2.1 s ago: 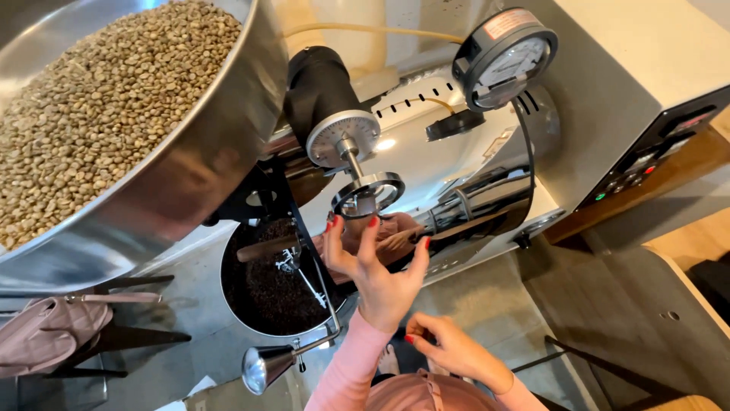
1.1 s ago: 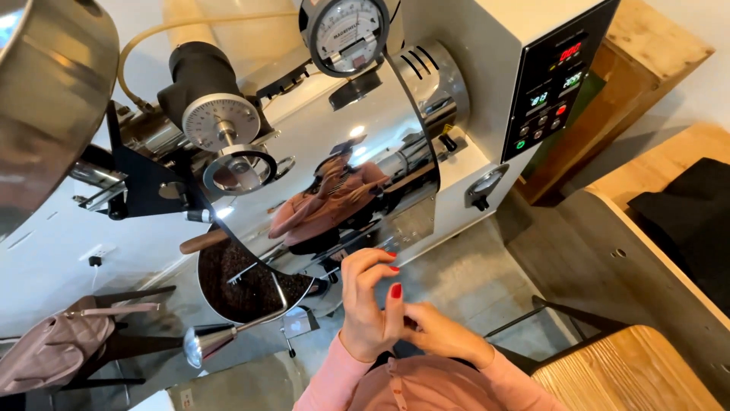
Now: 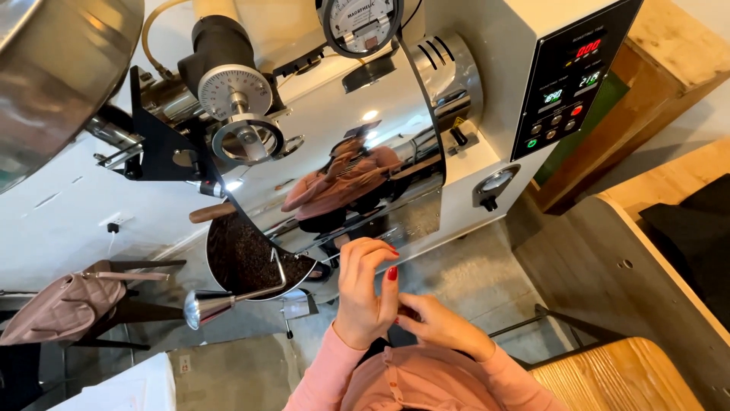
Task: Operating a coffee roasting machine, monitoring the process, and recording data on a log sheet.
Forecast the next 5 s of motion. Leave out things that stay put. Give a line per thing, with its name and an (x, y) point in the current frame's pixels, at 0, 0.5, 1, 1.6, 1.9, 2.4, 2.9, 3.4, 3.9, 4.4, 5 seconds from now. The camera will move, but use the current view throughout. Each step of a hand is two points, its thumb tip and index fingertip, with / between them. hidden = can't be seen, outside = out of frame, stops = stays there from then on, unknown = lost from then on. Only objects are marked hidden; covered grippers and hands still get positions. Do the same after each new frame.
left hand: (387, 269)/(393, 258) (389, 265)/(396, 257) (392, 262)/(398, 254) (380, 265)/(387, 259) (373, 265)/(380, 260) (310, 258)/(319, 253) (272, 272)/(280, 268) (304, 258)/(315, 259) (314, 258)/(325, 260) (362, 320)/(364, 319) (377, 329)/(379, 320)
right hand: (393, 318)/(393, 318) (397, 317)/(399, 318) (399, 316)/(400, 317) (393, 317)/(397, 319) (387, 311)/(385, 311) (357, 284)/(353, 271) (309, 272)/(310, 273) (318, 276)/(320, 283) (324, 272)/(328, 278) (339, 271)/(343, 279) (327, 286)/(333, 291)

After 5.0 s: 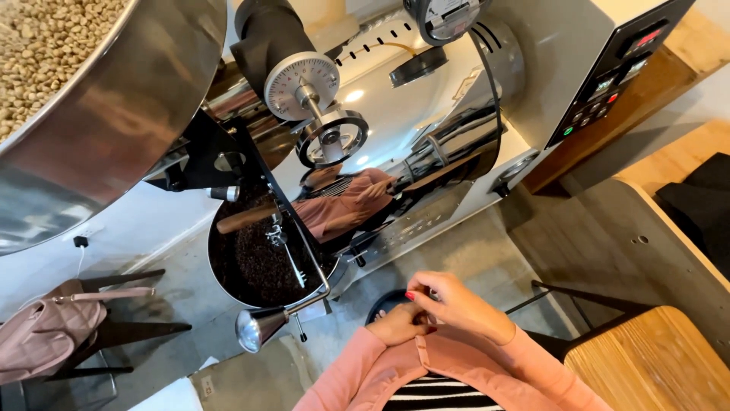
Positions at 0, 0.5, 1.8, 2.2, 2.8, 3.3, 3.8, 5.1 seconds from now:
left hand: (434, 328)/(432, 318) (423, 313)/(424, 308) (425, 307)/(431, 306) (429, 307)/(434, 305) (425, 308)/(429, 307) (430, 307)/(435, 305) (443, 306)/(448, 303) (450, 366)/(453, 362)
right hand: (409, 293)/(414, 298) (405, 297)/(409, 303) (401, 303)/(404, 307) (402, 303)/(404, 307) (402, 304)/(402, 307) (409, 305)/(409, 309) (428, 307)/(428, 310) (465, 331)/(461, 334)

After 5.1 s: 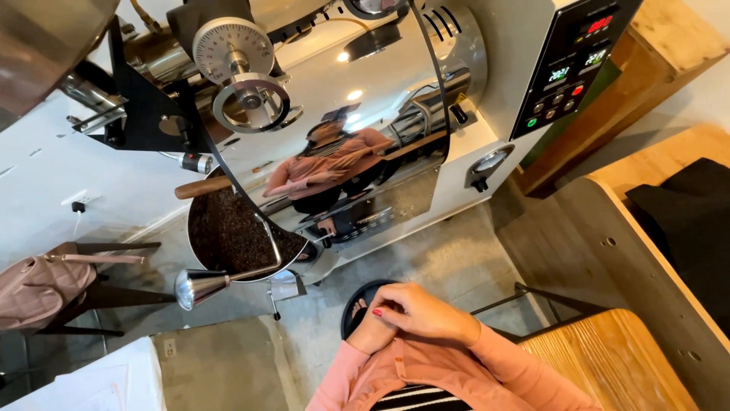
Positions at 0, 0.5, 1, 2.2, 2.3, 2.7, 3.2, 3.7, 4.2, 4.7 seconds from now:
left hand: (385, 351)/(388, 347) (390, 360)/(392, 355) (387, 367)/(388, 362) (409, 316)/(407, 308) (410, 315)/(411, 306) (407, 316)/(413, 312) stops
right hand: (374, 310)/(373, 314) (383, 317)/(382, 320) (377, 324)/(376, 327) (380, 313)/(374, 269) (383, 307)/(383, 258) (390, 306)/(393, 257) (391, 308)/(392, 258) (391, 308)/(389, 262) stops

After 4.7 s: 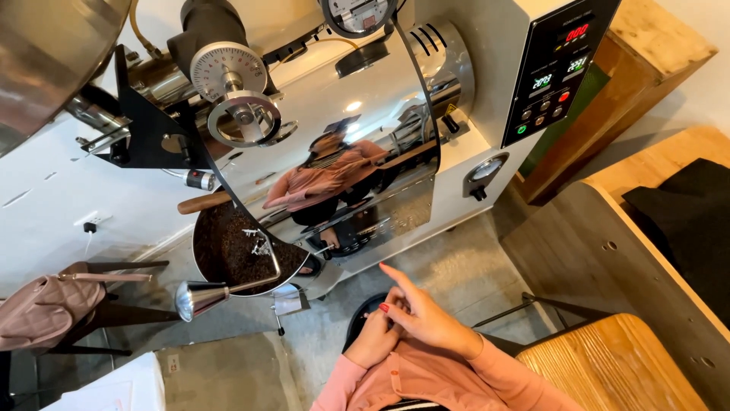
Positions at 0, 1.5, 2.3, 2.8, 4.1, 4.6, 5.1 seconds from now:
left hand: (402, 317)/(408, 314) (323, 181)/(283, 152) (263, 119)/(264, 94) (345, 183)/(339, 157) (390, 258)/(395, 243) (388, 254)/(392, 241) (350, 251)/(356, 239)
right hand: (384, 305)/(381, 264) (357, 246)/(351, 233) (330, 232)/(324, 227) (354, 242)/(355, 241) (396, 259)/(387, 256) (391, 254)/(383, 254) (353, 249)/(348, 252)

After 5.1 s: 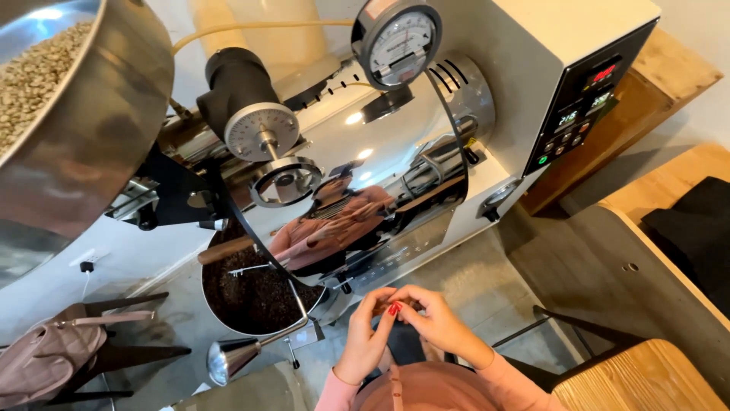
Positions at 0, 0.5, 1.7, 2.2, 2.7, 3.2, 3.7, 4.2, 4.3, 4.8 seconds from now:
left hand: (393, 307)/(396, 293) (378, 306)/(382, 301) (376, 313)/(382, 309) (369, 315)/(377, 309) (361, 316)/(370, 309) (271, 311)/(282, 309) (260, 327)/(265, 326) (266, 321)/(271, 318) (269, 320)/(274, 318) (288, 317)/(283, 295)
right hand: (395, 304)/(388, 306) (381, 310)/(374, 312) (384, 321)/(376, 321) (381, 322)/(369, 321) (370, 318)/(363, 321) (299, 297)/(290, 283) (164, 253)/(153, 239) (156, 249)/(155, 257) (158, 246)/(154, 253) (238, 297)/(248, 296)

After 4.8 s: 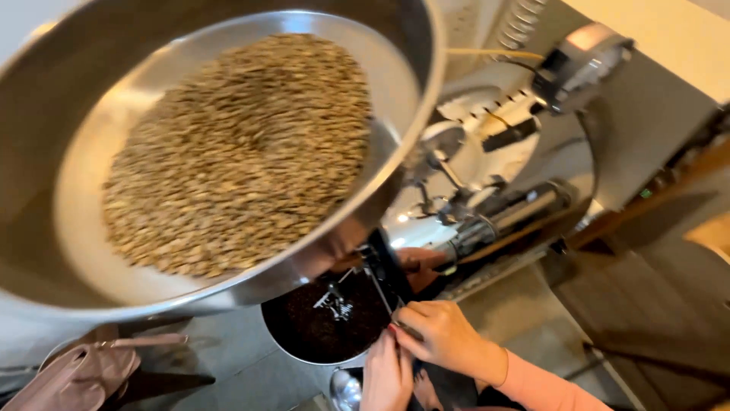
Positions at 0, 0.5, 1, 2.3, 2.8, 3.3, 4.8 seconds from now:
left hand: (406, 350)/(397, 325) (496, 333)/(497, 323) (601, 311)/(601, 312) (602, 289)/(606, 290) (602, 291)/(601, 296) (538, 305)/(546, 298) (343, 286)/(365, 284)
right hand: (393, 325)/(401, 325) (520, 318)/(519, 322) (616, 301)/(616, 303) (656, 205)/(667, 187) (618, 263)/(611, 251) (562, 271)/(547, 268) unknown

